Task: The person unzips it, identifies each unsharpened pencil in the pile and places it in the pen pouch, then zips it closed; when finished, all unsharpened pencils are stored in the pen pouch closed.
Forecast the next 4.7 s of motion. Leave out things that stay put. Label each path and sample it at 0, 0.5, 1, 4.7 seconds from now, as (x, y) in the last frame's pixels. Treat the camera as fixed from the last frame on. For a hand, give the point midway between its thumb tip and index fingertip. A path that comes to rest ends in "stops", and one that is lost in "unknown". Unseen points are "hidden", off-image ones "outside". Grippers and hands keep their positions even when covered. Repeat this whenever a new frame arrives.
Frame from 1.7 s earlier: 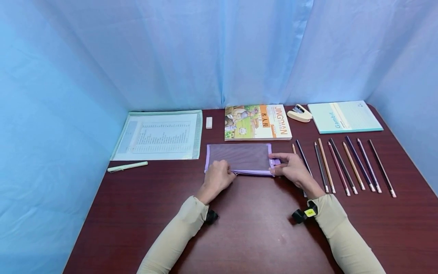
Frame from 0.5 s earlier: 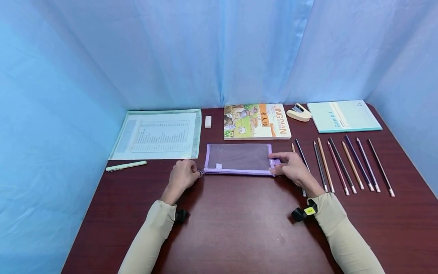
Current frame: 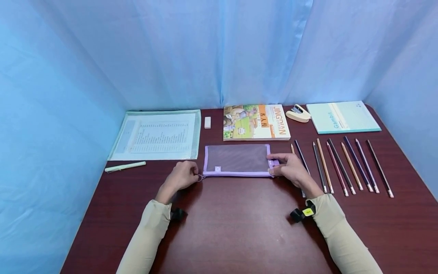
purple mesh pen pouch: (237, 161) (238, 160) (237, 161) (230, 176)
left hand: (201, 175) (225, 171) (230, 168) (243, 176)

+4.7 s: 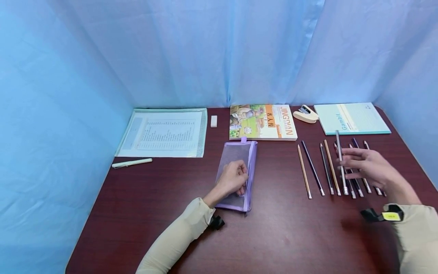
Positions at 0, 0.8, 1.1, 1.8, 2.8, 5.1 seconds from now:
dark brown unsharpened pencil: hidden (266, 173) (255, 177) hidden hidden hidden

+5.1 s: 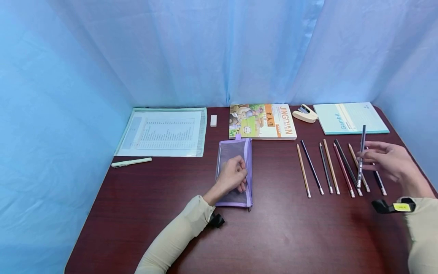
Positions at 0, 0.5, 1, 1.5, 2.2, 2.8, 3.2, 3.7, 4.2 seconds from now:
dark blue unsharpened pencil: hidden (337, 160) (304, 165) (267, 172) (249, 182) hidden hidden hidden hidden

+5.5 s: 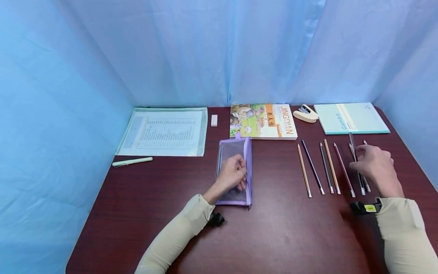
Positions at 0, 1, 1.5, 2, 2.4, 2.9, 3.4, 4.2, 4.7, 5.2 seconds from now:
black unsharpened pencil: (357, 162) (307, 158) (273, 165) (252, 173) hidden hidden hidden hidden hidden hidden
right hand: (357, 157) (307, 152) (272, 159) (252, 160) (249, 161) (259, 161) (290, 154) (334, 154) (336, 160) (338, 160)

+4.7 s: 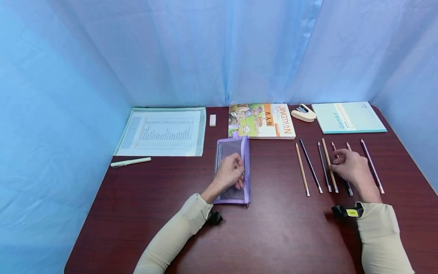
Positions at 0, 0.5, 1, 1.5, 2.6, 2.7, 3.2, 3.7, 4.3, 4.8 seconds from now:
tan unsharpened pencil: (330, 165) (332, 166) (333, 160) (322, 155) (259, 168) (257, 169) (246, 176) (223, 163) stops
right hand: (334, 159) (336, 159) (334, 156) (323, 152) (259, 164) (256, 164) (247, 161) (248, 163) (285, 153) (315, 154)

